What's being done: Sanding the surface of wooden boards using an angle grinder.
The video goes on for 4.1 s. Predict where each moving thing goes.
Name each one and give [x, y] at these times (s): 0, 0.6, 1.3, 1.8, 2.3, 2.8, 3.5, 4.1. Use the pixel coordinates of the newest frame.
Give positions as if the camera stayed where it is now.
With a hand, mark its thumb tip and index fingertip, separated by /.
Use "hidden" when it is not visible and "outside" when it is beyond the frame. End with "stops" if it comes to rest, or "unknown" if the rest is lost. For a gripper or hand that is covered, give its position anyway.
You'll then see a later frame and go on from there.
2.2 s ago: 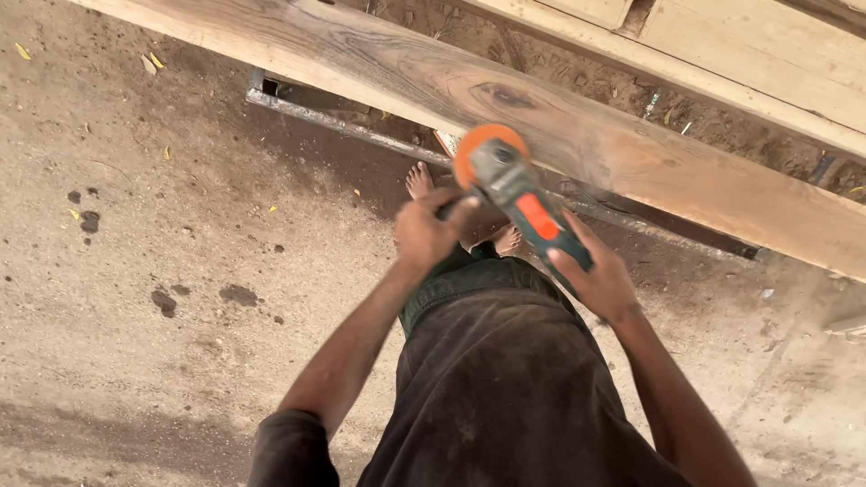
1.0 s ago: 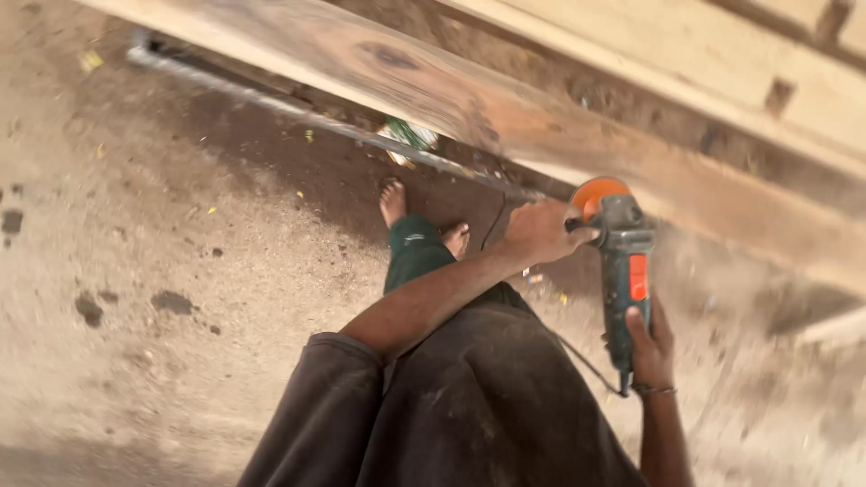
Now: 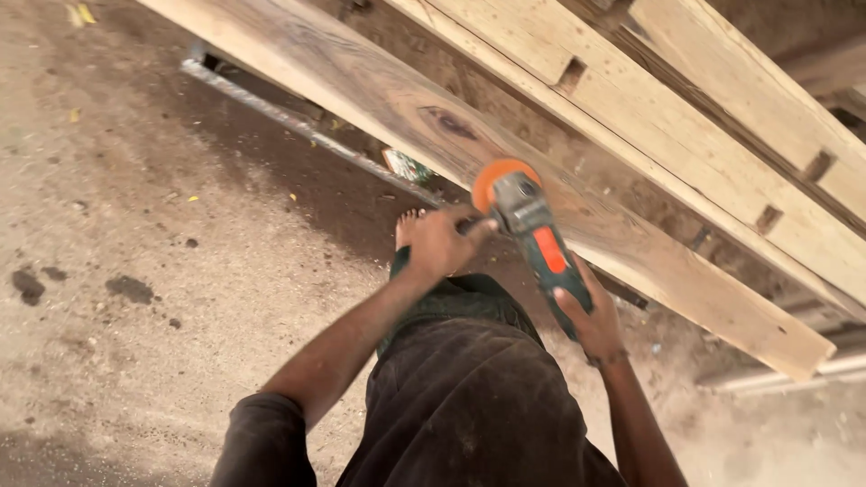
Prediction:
angle grinder with orange disc: [533, 234] [465, 206] [537, 247] [572, 259] [645, 305] [661, 319] [555, 255] [636, 310]
left hand: [496, 226]/[480, 216] [420, 206]/[411, 200] [502, 243]/[486, 233] [529, 252]/[517, 241] [613, 292]/[594, 278] [646, 301]/[626, 282] [519, 246]/[505, 237] [605, 295]/[587, 283]
right hand: [556, 292]/[573, 251] [494, 259]/[505, 218] [559, 297]/[571, 263] [596, 311]/[604, 276] [660, 359]/[669, 327] [667, 367]/[668, 342] [575, 306]/[585, 270] [651, 360]/[659, 331]

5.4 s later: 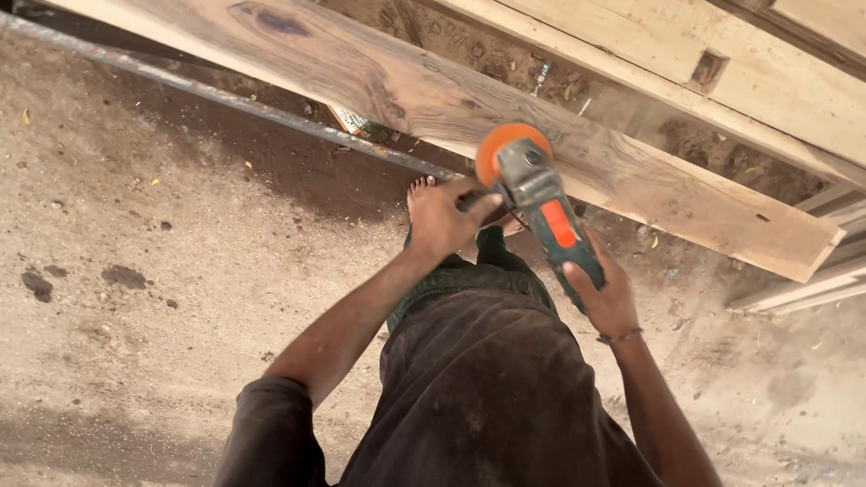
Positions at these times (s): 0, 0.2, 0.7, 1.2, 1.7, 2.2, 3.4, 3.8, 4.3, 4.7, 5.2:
angle grinder with orange disc: [544, 207] [591, 232] [625, 266] [442, 189] [581, 262] [618, 290] [535, 240] [611, 275] [650, 296] [557, 235] [630, 238]
left hand: [498, 202]/[485, 194] [546, 218]/[531, 205] [597, 244]/[580, 226] [386, 192]/[373, 188] [543, 247]/[528, 233] [589, 278]/[573, 263] [490, 235]/[480, 226] [583, 262]/[566, 248] [630, 279]/[613, 261] [523, 233]/[509, 222] [603, 220]/[589, 211]
right hand: [566, 268]/[586, 226] [603, 289]/[624, 254] [624, 315]/[631, 287] [477, 244]/[489, 199] [593, 319]/[615, 285] [625, 349]/[645, 318] [553, 294]/[569, 256] [609, 329]/[632, 299] [640, 344]/[661, 317] [573, 290]/[591, 256] [628, 294]/[644, 261]

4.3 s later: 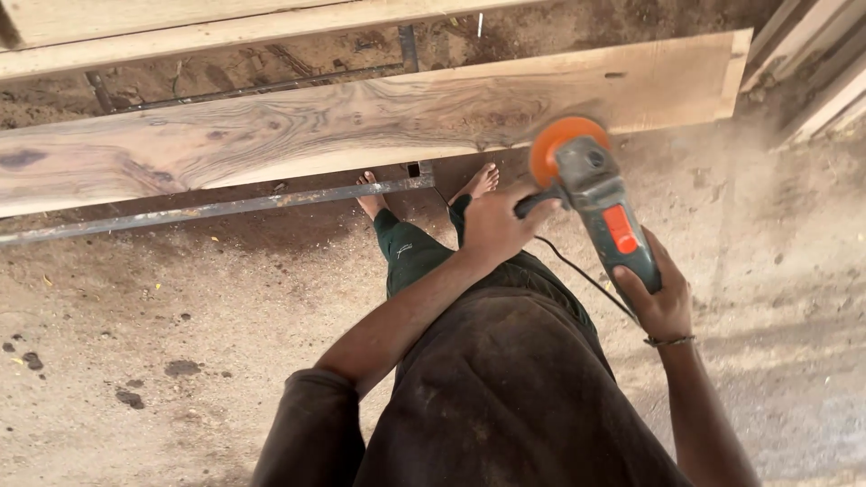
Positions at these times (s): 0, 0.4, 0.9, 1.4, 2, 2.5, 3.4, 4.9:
angle grinder with orange disc: [605, 212] [460, 193] [540, 162] [408, 159] [633, 158] [752, 166] [682, 130] [629, 171]
left hand: [556, 206]/[542, 192] [414, 208]/[402, 202] [487, 160]/[479, 155] [360, 178]/[353, 173] [578, 154]/[564, 147] [714, 141]/[687, 127] [659, 98]/[635, 76] [595, 167]/[573, 149]
right hand: [618, 269]/[646, 228] [502, 242]/[521, 195] [566, 223]/[586, 176] [449, 211]/[460, 156] [649, 220]/[679, 183] [751, 220]/[768, 193] [670, 191]/[685, 173] [582, 230]/[606, 202]

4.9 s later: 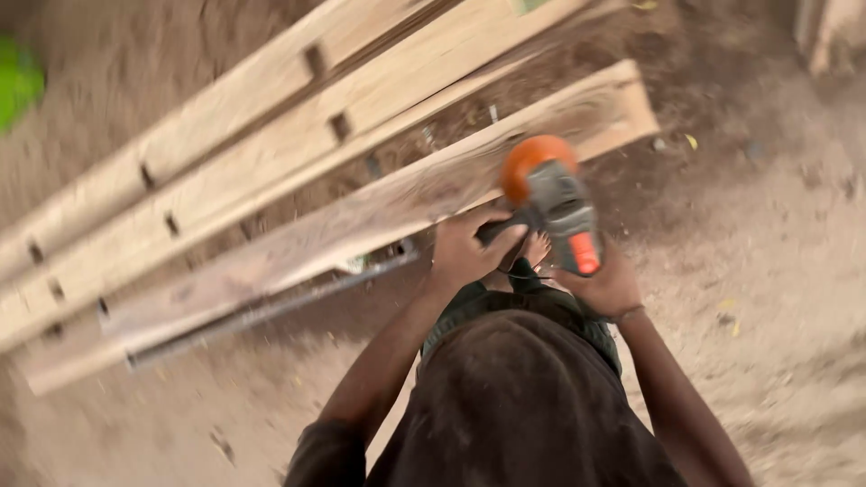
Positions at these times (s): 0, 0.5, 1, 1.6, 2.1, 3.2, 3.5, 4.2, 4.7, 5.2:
angle grinder with orange disc: [562, 216] [637, 225] [637, 231] [617, 219] [521, 253] [457, 257] [509, 252] [610, 227] [445, 264] [547, 224]
long knotted wooden plank: [277, 257] [224, 262] [257, 251] [297, 256] [256, 270] stops
left hand: [509, 227]/[496, 215] [323, 235]/[317, 194] [351, 229]/[337, 177] [392, 232]/[382, 185] [433, 280]/[421, 268] [422, 273]/[418, 278] [468, 263]/[463, 270] [558, 230]/[548, 236] [410, 282]/[406, 280] [497, 235]/[494, 236]
right hand: [546, 278]/[572, 245] [602, 273]/[617, 251] [598, 280]/[616, 258] [588, 273]/[602, 244] [527, 308]/[550, 265] [488, 289]/[489, 243] [540, 285]/[545, 240] [639, 265]/[648, 217] [479, 296]/[484, 251] [580, 260]/[592, 213]

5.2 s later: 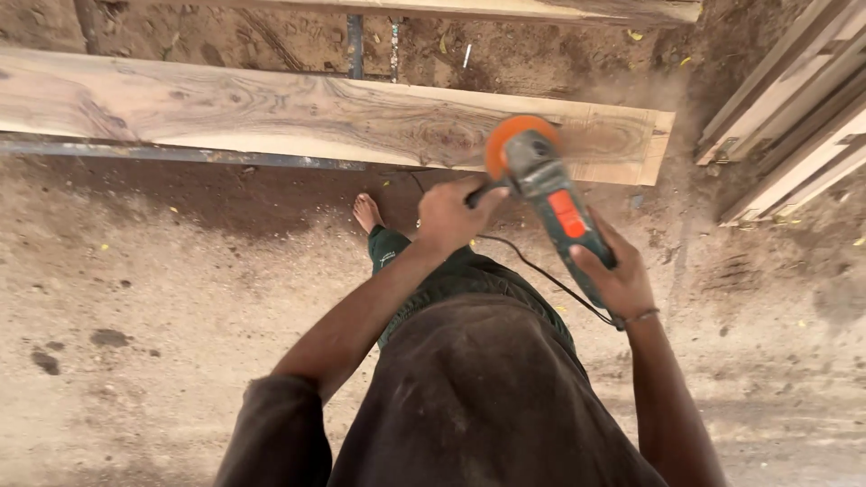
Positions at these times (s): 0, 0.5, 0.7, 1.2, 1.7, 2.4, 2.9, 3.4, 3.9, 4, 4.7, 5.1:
angle grinder with orange disc: [555, 203] [551, 214] [439, 187] [574, 205] [673, 219] [572, 218] [663, 253] [640, 199] [602, 215] [591, 212] [649, 225] [544, 196]
left hand: [506, 195]/[492, 193] [511, 202]/[495, 193] [395, 197]/[379, 186] [523, 200]/[506, 199] [634, 196]/[611, 196] [529, 214]/[511, 208] [635, 232]/[615, 225] [610, 169]/[585, 158] [581, 193]/[564, 184] [568, 190]/[553, 181] [641, 196]/[622, 183] [509, 179]/[491, 168]
right hand: [574, 248]/[592, 209] [567, 257]/[578, 219] [471, 234]/[484, 187] [591, 257]/[616, 215] [678, 264]/[692, 232] [589, 273]/[608, 232] [658, 299]/[676, 269] [633, 246]/[651, 224] [597, 264]/[608, 240] [590, 261]/[599, 233] [639, 269]/[647, 252] [551, 245]/[562, 212]

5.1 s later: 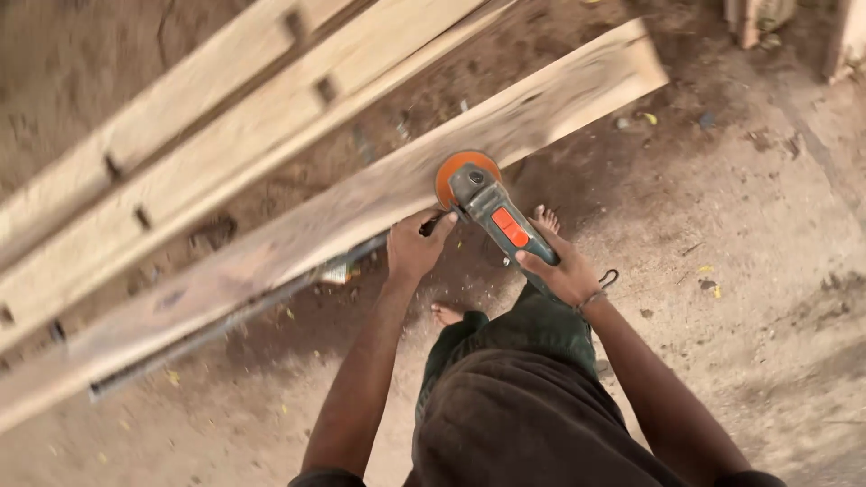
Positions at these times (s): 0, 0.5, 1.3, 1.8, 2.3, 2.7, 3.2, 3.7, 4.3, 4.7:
angle grinder with orange disc: [495, 216] [348, 279] [184, 322] [160, 306] [183, 307] [184, 313] [201, 320] [192, 321] [214, 314] [180, 344]
left hand: [452, 219]/[440, 215] [311, 290]/[309, 284] [153, 357]/[168, 350] [133, 338]/[149, 333] [158, 339]/[172, 332] [156, 343]/[171, 336] [173, 347]/[187, 338] [169, 350]/[184, 341] [189, 335]/[206, 325] [156, 374]/[169, 366]
right hand: [520, 257]/[529, 221] [368, 305]/[376, 274] [214, 327]/[236, 299] [191, 311]/[212, 291] [212, 315]/[242, 298] [212, 320]/[243, 301] [226, 333]/[249, 307] [214, 335]/[244, 312] [232, 334]/[256, 303] [202, 353]/[227, 326]

